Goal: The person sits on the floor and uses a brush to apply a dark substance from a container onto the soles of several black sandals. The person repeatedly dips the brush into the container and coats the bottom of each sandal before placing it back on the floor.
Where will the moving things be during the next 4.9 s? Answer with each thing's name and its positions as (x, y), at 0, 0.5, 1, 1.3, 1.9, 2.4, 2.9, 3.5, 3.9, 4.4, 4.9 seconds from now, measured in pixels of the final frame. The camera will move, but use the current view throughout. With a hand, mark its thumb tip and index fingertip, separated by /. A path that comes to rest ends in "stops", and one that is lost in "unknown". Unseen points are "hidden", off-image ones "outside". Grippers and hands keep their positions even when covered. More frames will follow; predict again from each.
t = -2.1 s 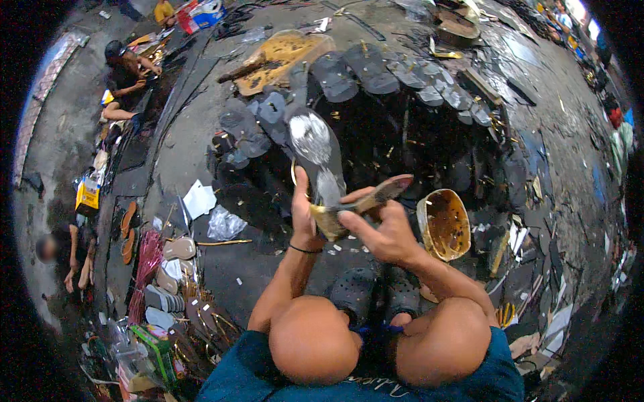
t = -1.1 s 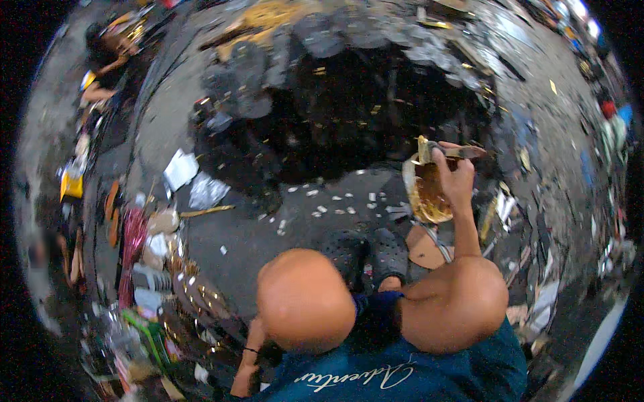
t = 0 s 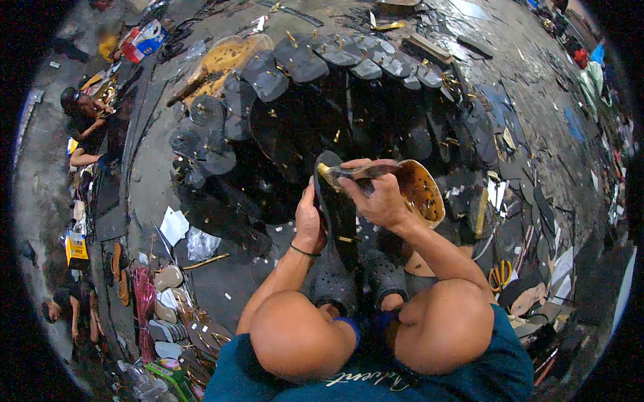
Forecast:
wooden-handled glue brush: (357, 172) (346, 194) (366, 166) (322, 198) (292, 208) (304, 196) (386, 176) (423, 160) (426, 179) (413, 186) (353, 157)
black-soled sandal with gold straps: (336, 209) (330, 213) (309, 255) (273, 175) (273, 171) (273, 163) (234, 95) stops
black-soled sandal with gold straps: hidden hidden hidden hidden hidden hidden hidden hidden (322, 250) (332, 228) (327, 218)
left hand: (309, 179)/(330, 175) (298, 183)/(316, 179) (306, 257)/(320, 255) (252, 180)/(279, 172) (256, 180)/(312, 179) (253, 174)/(283, 167) (286, 260)/(272, 244) (259, 331)/(256, 325) (313, 253)/(307, 246) (314, 199)/(334, 200) (299, 196)/(320, 185)
right hand: (347, 182)/(351, 168) (341, 201)/(339, 190) (362, 165)/(355, 162) (306, 211)/(311, 200) (289, 210)/(287, 199) (292, 216)/(291, 201) (371, 182)/(371, 173) (411, 163)/(417, 157) (418, 181)/(426, 179) (394, 198)/(396, 182) (338, 166)/(342, 155)

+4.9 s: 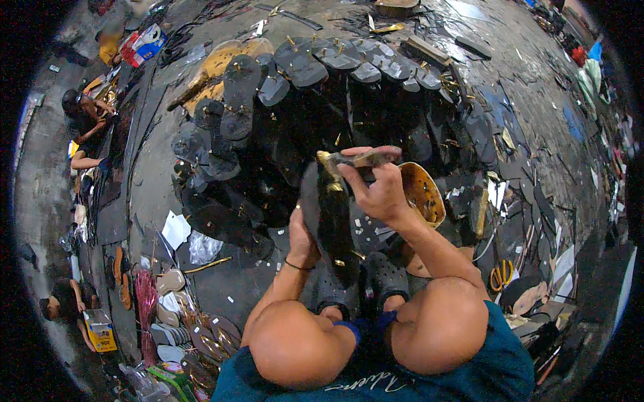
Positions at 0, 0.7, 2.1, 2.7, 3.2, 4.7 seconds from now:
wooden-handled glue brush: (357, 160) (376, 168) (355, 154) (381, 218) (485, 151) (415, 180)
black-soled sandal with gold straps: (330, 221) (304, 255) (312, 188) (348, 155) (460, 120) (460, 120)
left hand: (304, 198)/(324, 188) (296, 246)/(328, 239) (280, 192)/(312, 184) (320, 167)/(345, 167) (285, 269)/(279, 261) (263, 305)/(255, 304)
right hand: (343, 168)/(347, 158) (371, 166)/(363, 164) (340, 160)/(339, 152) (368, 225)/(366, 220) (472, 147)/(471, 152) (410, 187)/(418, 183)

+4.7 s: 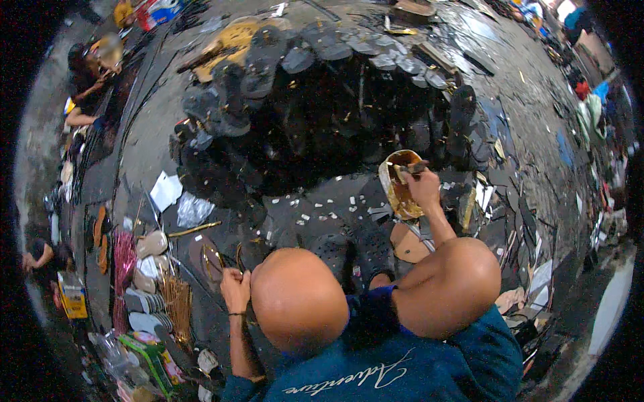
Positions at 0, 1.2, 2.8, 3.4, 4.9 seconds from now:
wooden-handled glue brush: (412, 169) (404, 139) (338, 151) (314, 172) (415, 179)
black-soled sandal with gold straps: (212, 263) (337, 179) (301, 126) (292, 129) (189, 196)
left hand: (246, 274)/(238, 272) (332, 163)/(342, 157) (278, 127)/(320, 128) (279, 141)/(321, 142) (330, 211)/(316, 194)
right hand: (406, 174)/(413, 172) (382, 144)/(383, 135) (328, 162)/(328, 154) (305, 193)/(303, 181) (404, 184)/(403, 177)

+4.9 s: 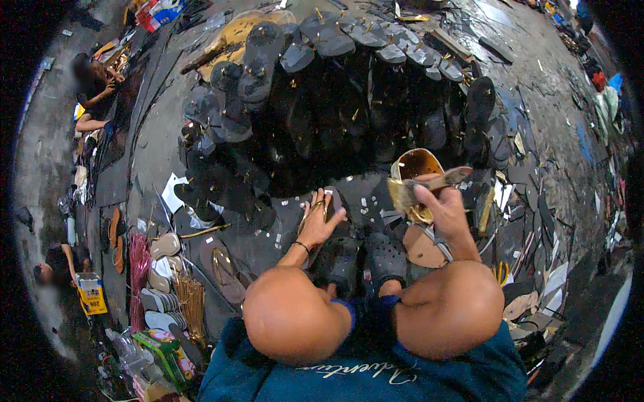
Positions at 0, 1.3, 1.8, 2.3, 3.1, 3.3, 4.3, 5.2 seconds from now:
wooden-handled glue brush: (429, 184) (369, 147) (360, 138) (323, 188) (446, 166) (424, 171) (372, 138) (350, 164)
black-soled sandal with gold straps: (320, 221) (310, 204) (309, 145) (295, 153) (178, 175) stops
black-soled sandal with gold straps: (223, 267) (223, 267) (223, 267) (223, 267) (217, 259) (211, 260) (329, 191) (318, 184)
left hand: (342, 213)/(328, 194) (292, 204)/(316, 200) (277, 141)/(316, 134) (271, 164)/(299, 159) (227, 267)/(219, 269) (211, 265)/(205, 255) (298, 158)/(317, 152) (288, 165)/(322, 158)
right hand: (417, 190)/(415, 181) (363, 144)/(357, 144) (340, 147)/(343, 139) (307, 208)/(308, 191) (436, 167)/(442, 164) (420, 169)/(429, 165) (345, 149)/(350, 139) (341, 169)/(337, 161)

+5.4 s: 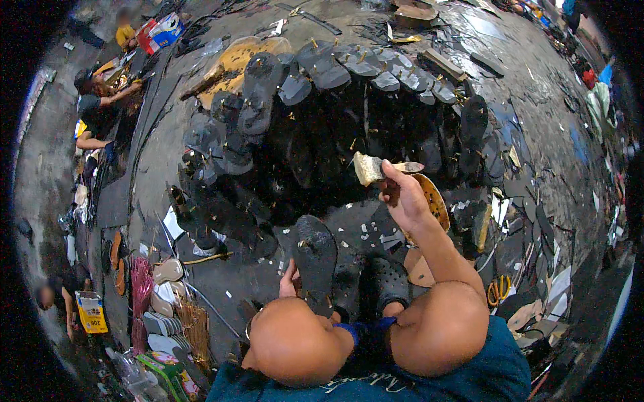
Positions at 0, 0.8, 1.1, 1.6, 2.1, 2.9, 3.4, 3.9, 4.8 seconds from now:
wooden-handled glue brush: (387, 168) (326, 198) (354, 175) (337, 201) (373, 188) (427, 188) (455, 234) (356, 174) (393, 157)
black-soled sandal with gold straps: (315, 261) (297, 163) (290, 174) (298, 165) (223, 217) (187, 185) stops
black-soled sandal with gold straps: hidden hidden hidden hidden hidden hidden (326, 239) (336, 213) (310, 251)
left hand: (295, 256)/(326, 256) (280, 169)/(315, 171) (259, 170)/(296, 163) (282, 171)/(309, 170) (212, 224)/(230, 210) (299, 292)/(285, 269) (323, 266)/(322, 245) (307, 181)/(323, 177) (304, 252)/(329, 255)
right hand: (387, 160)/(380, 166) (312, 215)/(313, 204) (343, 180)/(347, 175) (322, 216)/(320, 205) (359, 197)/(358, 189) (419, 192)/(425, 191) (447, 242)/(457, 238) (351, 183)/(353, 172) (395, 153)/(383, 155)

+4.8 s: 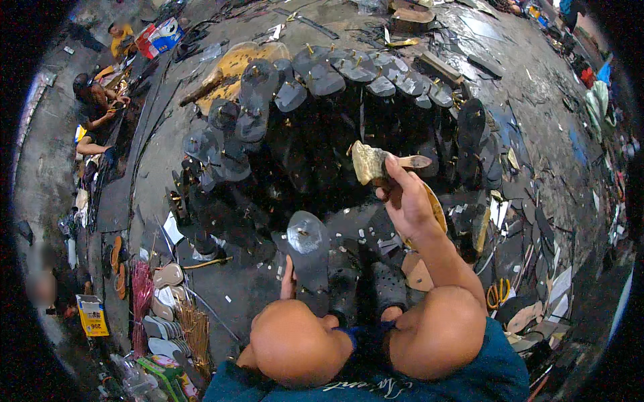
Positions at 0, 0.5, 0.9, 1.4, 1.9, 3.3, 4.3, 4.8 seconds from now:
wooden-handled glue brush: (389, 163) (356, 174) (356, 179) (394, 176) (409, 194) (449, 244) (444, 218) (359, 180)
black-soled sandal with gold straps: (308, 256) (301, 169) (287, 172) (260, 160) (294, 75) stops
black-soled sandal with gold straps: hidden hidden hidden hidden hidden (317, 256) (317, 250) (335, 213)
left hand: (302, 257)/(327, 260) (280, 164)/(330, 165) (257, 175)/(298, 165) (243, 178)/(259, 161) (271, 133)/(281, 127) (319, 283)/(307, 273) (324, 268)/(322, 259) (304, 179)/(339, 177)
right hand: (391, 159)/(379, 160) (341, 184)/(342, 177) (343, 186)/(348, 181) (380, 180)/(378, 173) (397, 196)/(395, 189) (439, 248)/(450, 243) (433, 221)/(432, 215) (349, 187)/(351, 176)

